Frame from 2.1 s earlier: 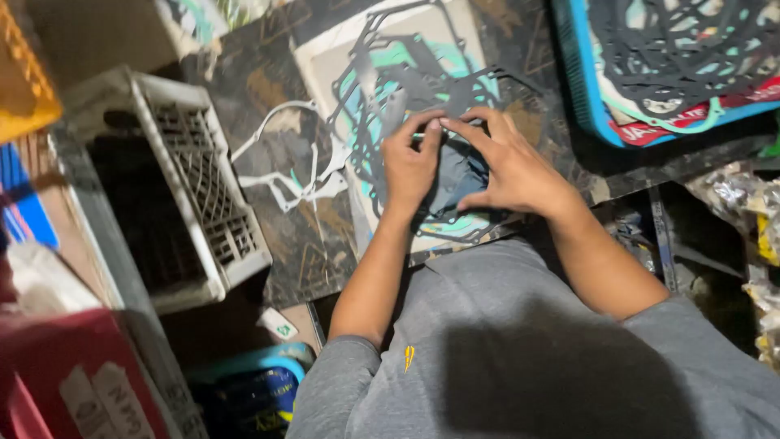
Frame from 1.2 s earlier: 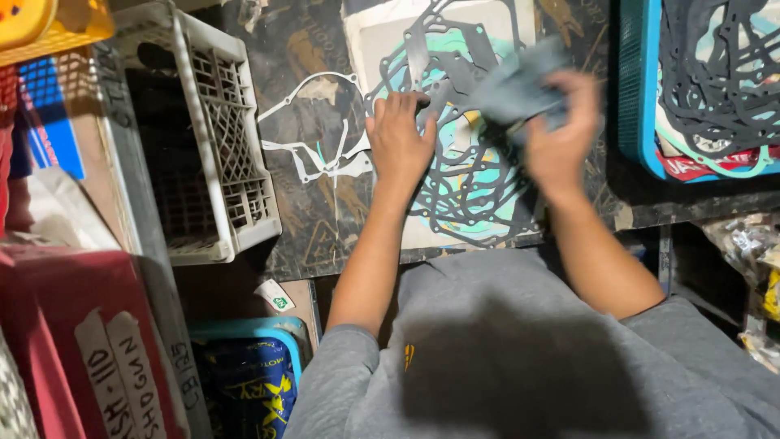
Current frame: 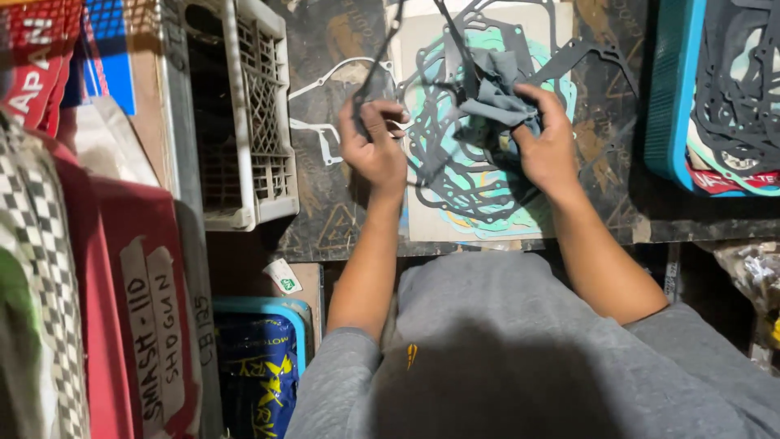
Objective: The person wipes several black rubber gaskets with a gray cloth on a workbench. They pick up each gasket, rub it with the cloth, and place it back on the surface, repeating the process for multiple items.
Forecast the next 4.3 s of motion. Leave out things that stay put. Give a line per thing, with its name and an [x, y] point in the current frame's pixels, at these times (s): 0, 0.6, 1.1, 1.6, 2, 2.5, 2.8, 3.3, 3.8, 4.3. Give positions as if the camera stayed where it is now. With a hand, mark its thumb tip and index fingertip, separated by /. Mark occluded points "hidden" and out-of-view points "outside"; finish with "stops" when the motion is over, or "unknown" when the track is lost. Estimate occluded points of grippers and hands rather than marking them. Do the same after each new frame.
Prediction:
gray-blue cloth: [500, 100] [472, 144] [469, 159] [469, 160] [469, 197] [490, 158] [487, 161] [489, 186] [494, 139] [494, 141]
black loop gasket with wide strip: [417, 67] [411, 117] [407, 112] [403, 124] [436, 140] [518, 42] [489, 48] [466, 74] [464, 68] [477, 64]
left hand: [360, 106]/[367, 94] [362, 140]/[367, 122] [365, 128]/[379, 111] [362, 144]/[383, 127] [363, 147]/[383, 134] [436, 158]/[448, 125] [471, 160]/[470, 156] [443, 152]/[457, 149] [472, 156]/[469, 142] [468, 155]/[448, 123]
right hand: [514, 129]/[515, 86] [490, 123]/[485, 95] [469, 145]/[471, 120] [482, 137]/[505, 83] [471, 176]/[468, 169] [512, 123]/[512, 120] [498, 132]/[501, 133] [497, 164]/[499, 165] [482, 153]/[489, 141] [482, 145]/[485, 138]

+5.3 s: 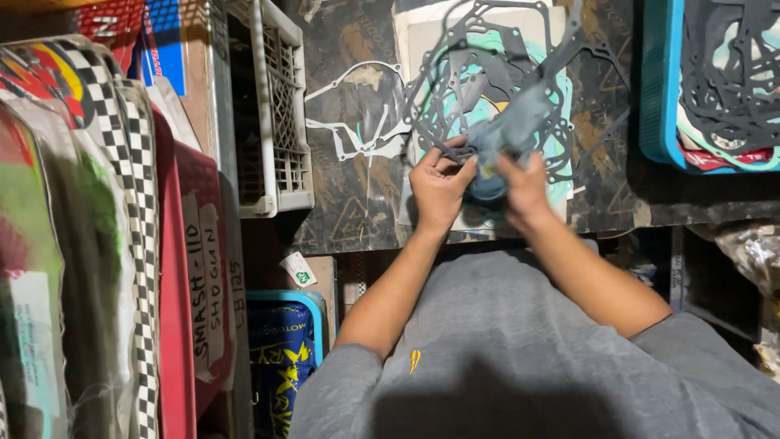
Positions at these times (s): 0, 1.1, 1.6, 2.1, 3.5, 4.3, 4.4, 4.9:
gray-blue cloth: [506, 146] [509, 147] [516, 147] [526, 171] [503, 138] [556, 123] [534, 135] [557, 128]
black loop gasket with wide strip: [490, 73] [474, 84] [475, 100] [476, 141] [434, 124] [465, 112] [453, 114] [449, 129]
left hand: [479, 158]/[463, 137] [475, 163]/[464, 152] [486, 179]/[476, 171] [504, 197]/[492, 188] [462, 154]/[452, 147] [450, 144]/[430, 133] [485, 150]/[465, 138] [491, 158]/[482, 150]
right hand: [490, 153]/[499, 146] [494, 157]/[502, 151] [512, 153]/[515, 143] [518, 175]/[521, 161] [499, 142]/[502, 136] [555, 121]/[555, 116] [535, 134]/[530, 133] [550, 125]/[548, 126]

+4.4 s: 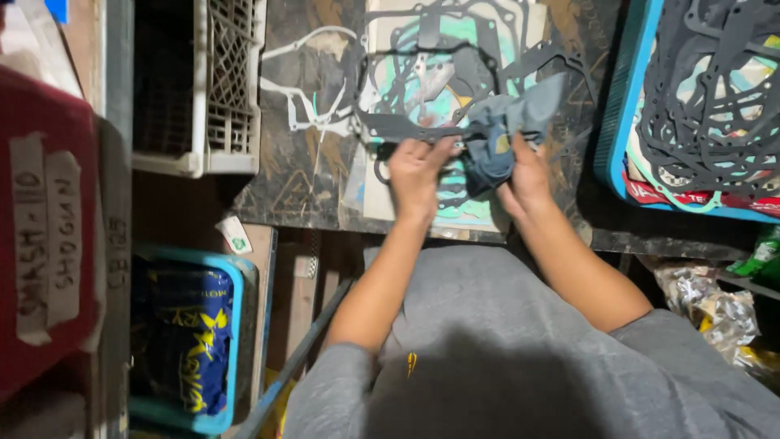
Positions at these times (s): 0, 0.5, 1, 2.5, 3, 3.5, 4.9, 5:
gray-blue cloth: [506, 132] [529, 128] [498, 139] [532, 131] [518, 140] [484, 150] [471, 145] [472, 146]
black loop gasket with wide strip: [427, 95] [421, 111] [435, 92] [468, 85] [471, 72] [463, 81] [448, 83] [445, 84]
left hand: [454, 139]/[436, 124] [458, 148]/[451, 139] [468, 147]/[464, 145] [462, 157]/[454, 164] [429, 126]/[433, 138] [450, 141]/[452, 152] [430, 134]/[431, 156] [444, 140]/[445, 153]
right hand: [506, 131]/[502, 129] [522, 124]/[520, 125] [478, 139]/[484, 141] [540, 119]/[537, 119] [529, 128]/[526, 133] [476, 145]/[480, 146] [464, 130]/[465, 139] [462, 134]/[462, 145]

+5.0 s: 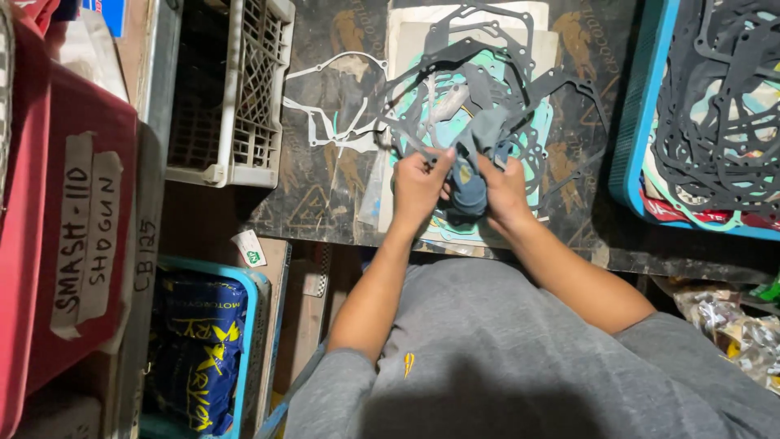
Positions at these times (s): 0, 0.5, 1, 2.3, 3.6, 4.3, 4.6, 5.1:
gray-blue cloth: [478, 159] [489, 142] [503, 148] [511, 142] [513, 161] [543, 143] [510, 156] [519, 146]
black loop gasket with wide strip: [453, 100] [447, 103] [458, 100] [449, 105] [451, 112] [439, 104] [426, 112] [439, 112]
left hand: [451, 152]/[452, 165] [448, 161]/[451, 169] [448, 146]/[450, 161] [379, 132]/[400, 126] [487, 169]/[485, 176] [433, 163]/[431, 176] [424, 170]/[426, 181] [437, 169]/[430, 183]
right hand: [468, 147]/[469, 158] [500, 130]/[497, 136] [510, 126]/[508, 137] [516, 132]/[513, 136] [511, 147]/[512, 154] [554, 135]/[552, 134] [508, 155]/[511, 147] [502, 160]/[513, 140]

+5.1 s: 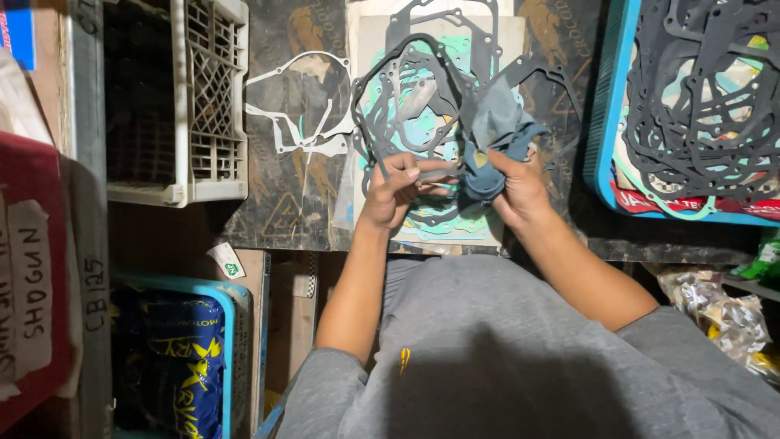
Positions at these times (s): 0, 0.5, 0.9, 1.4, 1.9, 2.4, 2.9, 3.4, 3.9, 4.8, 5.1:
gray-blue cloth: [497, 140] [592, 127] [766, 177] [660, 156] [515, 141] [533, 153] [574, 135] [580, 154] [580, 154] [575, 171] [529, 149]
black loop gasket with wide strip: [414, 110] [508, 68] [688, 71] [684, 77] [684, 77] [692, 92] [664, 118] [604, 106] [573, 67] hidden hidden
left hand: [415, 171]/[409, 185] [463, 126]/[466, 120] [619, 153]/[615, 42] [566, 138]/[575, 120] [509, 143]/[501, 112] [499, 146]/[542, 111] [557, 120]/[577, 100] [610, 170]/[611, 111] [576, 113]/[599, 98] [582, 137]/[567, 136] [462, 145]/[454, 126]
right hand: [481, 155]/[491, 133] [561, 135]/[593, 112] [738, 190]/[766, 159] [642, 179]/[650, 147] [555, 146]/[518, 131] [687, 146]/[670, 118] [645, 165]/[619, 130] [535, 188]/[541, 205] [574, 165]/[603, 120] [639, 172]/[627, 138] [487, 205]/[476, 151]

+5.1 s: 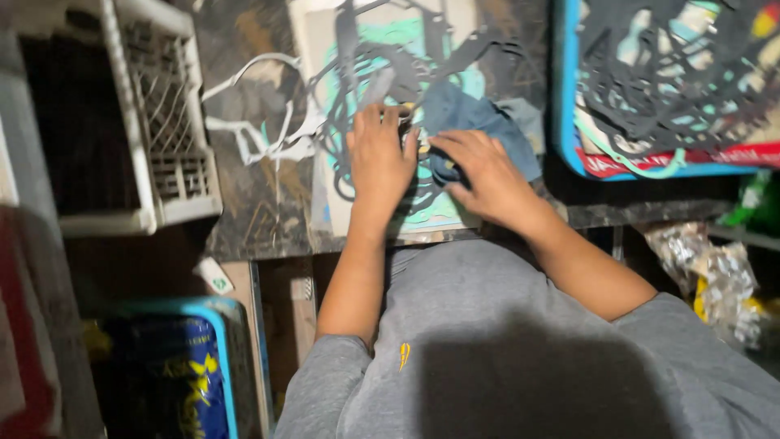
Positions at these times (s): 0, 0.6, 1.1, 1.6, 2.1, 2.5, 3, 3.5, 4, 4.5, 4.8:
gray-blue cloth: [481, 132] [433, 89] [446, 130] [448, 117] [428, 151] [440, 136] [442, 149] [451, 128] [446, 128] [448, 123] [448, 109]
black gasket with angular tab: [473, 104] [473, 104] [463, 119] [442, 99] [436, 109] [464, 111] [459, 149] [461, 142] [463, 140] [469, 129] [456, 121]
left hand: [417, 137]/[405, 119] [389, 141]/[374, 130] [393, 138]/[381, 133] [359, 116]/[357, 114] [379, 126]/[385, 118] [388, 143]/[397, 148] [403, 143]/[404, 168] [406, 147]/[414, 169] [409, 150]/[419, 165] [401, 146]/[411, 175] [390, 148]/[409, 172]
right hand: [450, 192]/[429, 141] [420, 149]/[446, 70] [468, 116]/[467, 104] [466, 113]/[460, 105] [436, 119]/[430, 106] [452, 102]/[449, 91] [430, 117]/[444, 104] [444, 105]/[452, 100] [446, 109]/[447, 101] [417, 102]/[442, 105] [440, 83]/[447, 80]

